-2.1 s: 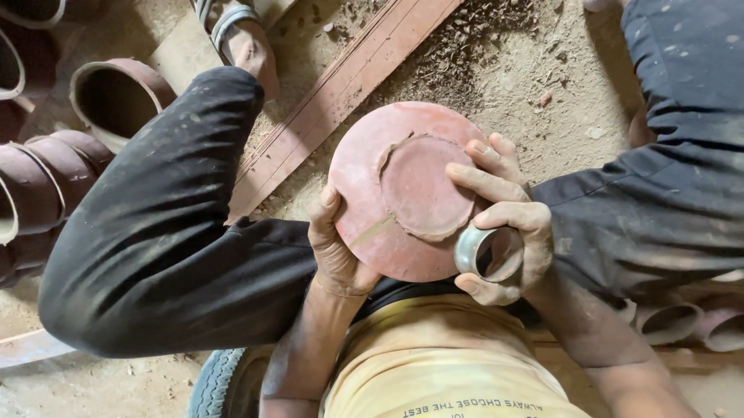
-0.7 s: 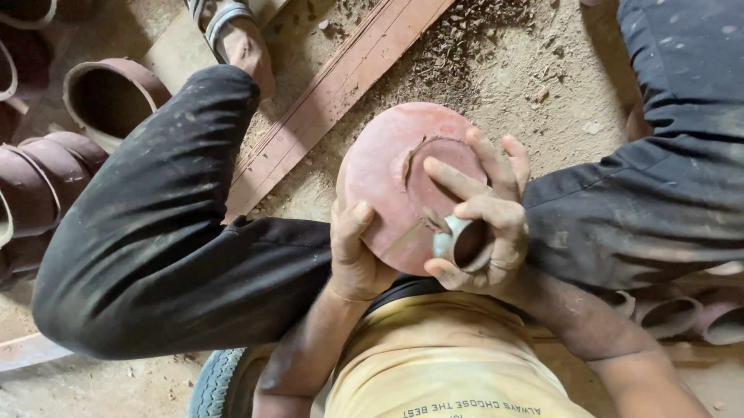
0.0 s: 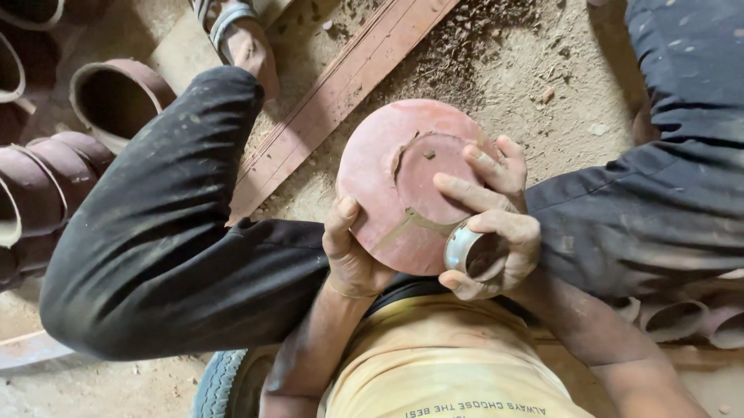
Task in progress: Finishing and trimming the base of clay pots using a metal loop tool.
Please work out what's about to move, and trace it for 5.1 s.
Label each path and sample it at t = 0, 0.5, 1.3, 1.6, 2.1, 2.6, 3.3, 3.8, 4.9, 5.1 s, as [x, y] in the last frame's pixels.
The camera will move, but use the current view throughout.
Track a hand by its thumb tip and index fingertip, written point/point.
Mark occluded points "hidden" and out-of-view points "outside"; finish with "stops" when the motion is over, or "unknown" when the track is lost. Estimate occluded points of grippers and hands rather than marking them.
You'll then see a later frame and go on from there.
reddish clay pot with trimmed base: [416, 186] [414, 187] [416, 208] [398, 186] [419, 193] [412, 199] [415, 188] [404, 206] [400, 196] [400, 191]
metal loop trimming tool: [477, 252] [466, 245] [482, 178] [474, 254] [469, 266] [470, 226] [459, 260] [472, 249] [511, 175] [487, 255]
left hand: [347, 202]/[388, 148] [385, 236]/[389, 162] [456, 322]/[442, 254] [329, 184]/[364, 150] [367, 210]/[397, 149] [409, 256]/[407, 207] [368, 219]/[390, 152] [418, 283]/[403, 221] [330, 199]/[371, 178] [330, 200]/[373, 169]
right hand: [440, 276]/[477, 221] [431, 273]/[467, 214] [518, 176]/[468, 149] [445, 282]/[475, 220] [424, 279]/[476, 232] [448, 245]/[472, 201] [417, 260]/[463, 230] [441, 261]/[467, 220] [480, 203]/[515, 145] [449, 265]/[483, 200]

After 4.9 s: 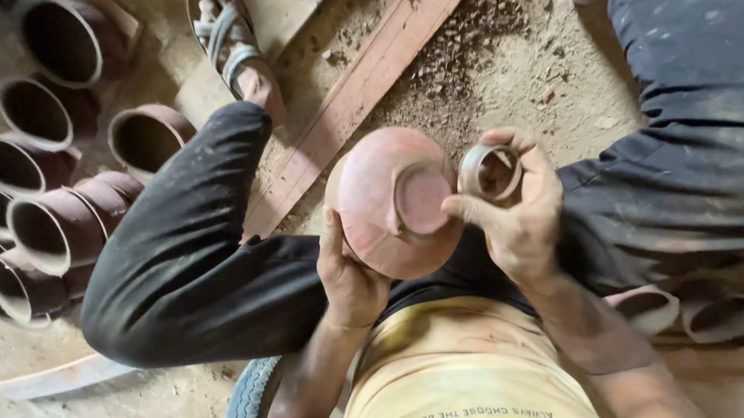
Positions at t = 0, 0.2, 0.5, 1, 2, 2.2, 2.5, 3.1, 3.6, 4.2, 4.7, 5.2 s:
reddish clay pot with trimmed base: [394, 203] [394, 199] [399, 197] [394, 202] [403, 197] [399, 198] [398, 205] [400, 200] [392, 198] [406, 192] [405, 193] [388, 187]
metal loop trimming tool: [491, 174] [474, 253] [442, 258] [448, 263] [452, 257] [448, 256] [455, 235] [531, 149] [434, 151] [457, 219] [433, 295] [417, 224]
left hand: [327, 212]/[367, 189] [328, 213]/[368, 181] [343, 220]/[375, 183] [371, 255]/[371, 203] [369, 245]/[381, 195] [375, 257]/[373, 202] [411, 280]/[408, 222] [355, 248]/[361, 209] [358, 240]/[363, 191] [348, 213]/[385, 181] [358, 209]/[399, 181] [377, 218]/[416, 233]
right hand: [462, 203]/[493, 145] [440, 264]/[464, 200] [409, 298]/[439, 223] [414, 287]/[450, 224] [420, 268]/[455, 223] [417, 269]/[450, 220] [427, 255]/[451, 202] [493, 161]/[543, 119] [394, 189]/[426, 112] [416, 256]/[459, 174] [400, 295]/[423, 251] [394, 235]/[401, 178]

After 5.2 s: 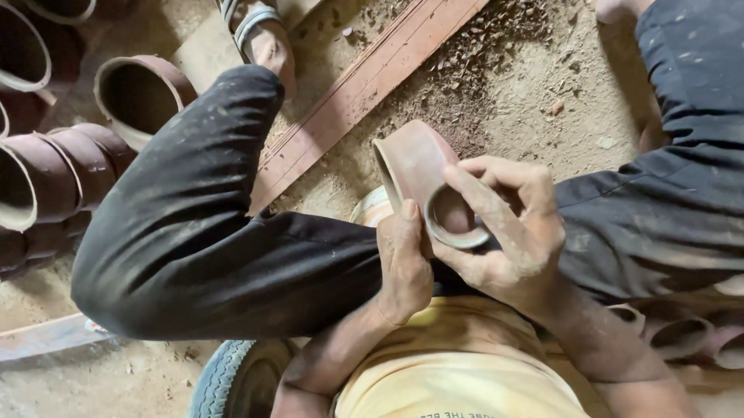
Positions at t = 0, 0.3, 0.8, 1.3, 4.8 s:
reddish clay pot with trimmed base: [418, 176] [444, 191] [452, 192] [440, 185] [734, 52]
metal loop trimming tool: [458, 216] [484, 247] [520, 208] [509, 262] hidden
left hand: [404, 207]/[440, 227] [425, 204]/[454, 234] [420, 201]/[448, 214] [372, 182]/[408, 157] [318, 164]/[328, 148]
right hand: [427, 226]/[454, 166] [455, 251]/[483, 211] [483, 239]/[521, 180] [479, 273]/[510, 232] [714, 65]/[690, 82]

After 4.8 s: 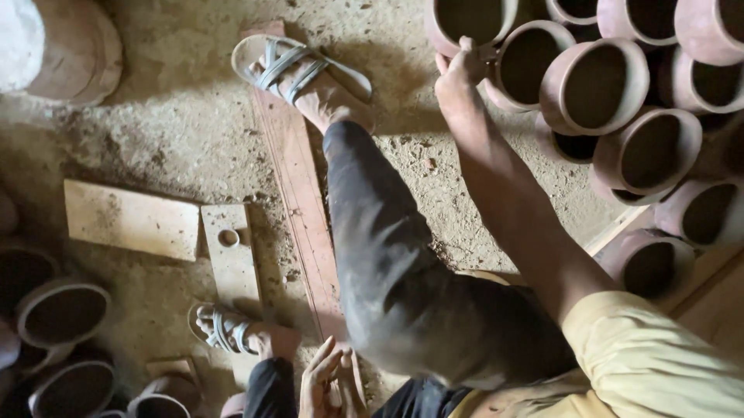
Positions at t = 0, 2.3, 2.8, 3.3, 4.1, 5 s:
metal loop trimming tool: hidden [296, 212] [357, 336] [313, 188] [305, 225] [301, 210]
reddish clay pot with pale rim: hidden outside [253, 280] [291, 254] [313, 243] [309, 237]
left hand: [339, 386]/[336, 368] outside [289, 286]/[284, 289] [329, 275]/[302, 265] [292, 261]/[274, 250] [287, 252]/[271, 241]
right hand: [469, 41]/[479, 48] [306, 228]/[305, 199] [352, 326]/[341, 322] [316, 205]/[309, 190] [311, 244]/[294, 220] [304, 227]/[287, 207]

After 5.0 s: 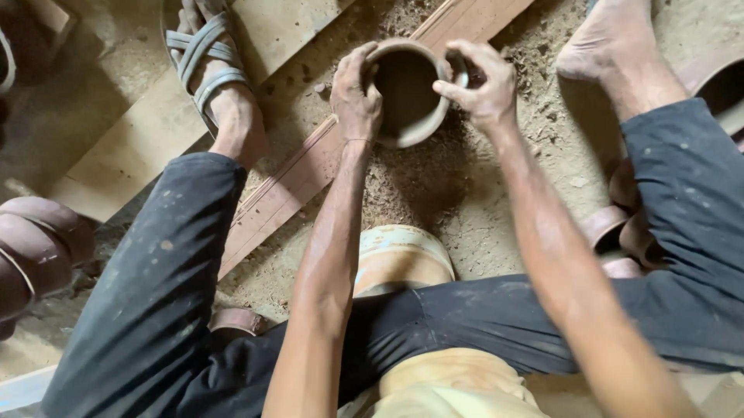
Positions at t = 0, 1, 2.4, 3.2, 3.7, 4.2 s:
metal loop trimming tool: [458, 70] [438, 54] [457, 112] [416, 31] outside [466, 45]
left hand: [361, 75]/[368, 47] [358, 76]/[359, 49] [358, 89]/[344, 61] [360, 98]/[354, 51] stops
right hand: [437, 85]/[449, 49] [425, 76]/[433, 37] [455, 101]/[463, 88] [410, 40]/[402, 20] outside [459, 58]/[474, 15]

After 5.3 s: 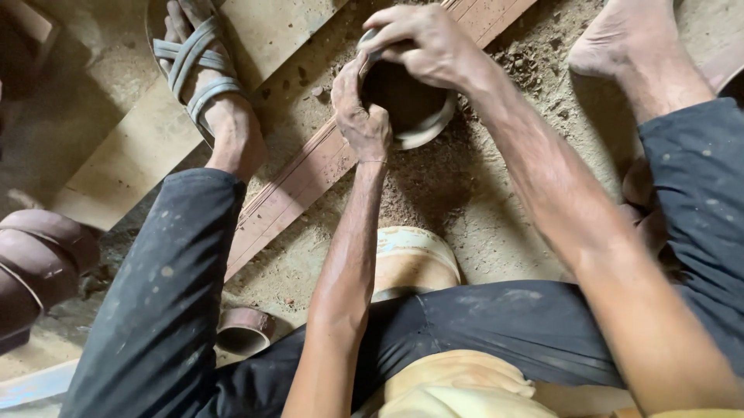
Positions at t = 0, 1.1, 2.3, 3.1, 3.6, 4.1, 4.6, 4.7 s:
metal loop trimming tool: [372, 46] [366, 56] [450, 68] [522, 69] [461, 59] [449, 60] stops
reddish clay pot with pale rim: [407, 98] [410, 98] [400, 92] [425, 95] [423, 109] stops
left hand: [365, 98]/[355, 58] [366, 99]/[353, 64] [363, 64]/[368, 38] [390, 83]/[387, 39] [397, 83]/[394, 58] stops
right hand: [389, 51]/[371, 47] [382, 78]/[356, 48] [431, 83]/[452, 42] [494, 73]/[534, 47] [456, 62]/[450, 45] [442, 65]/[440, 51] stops

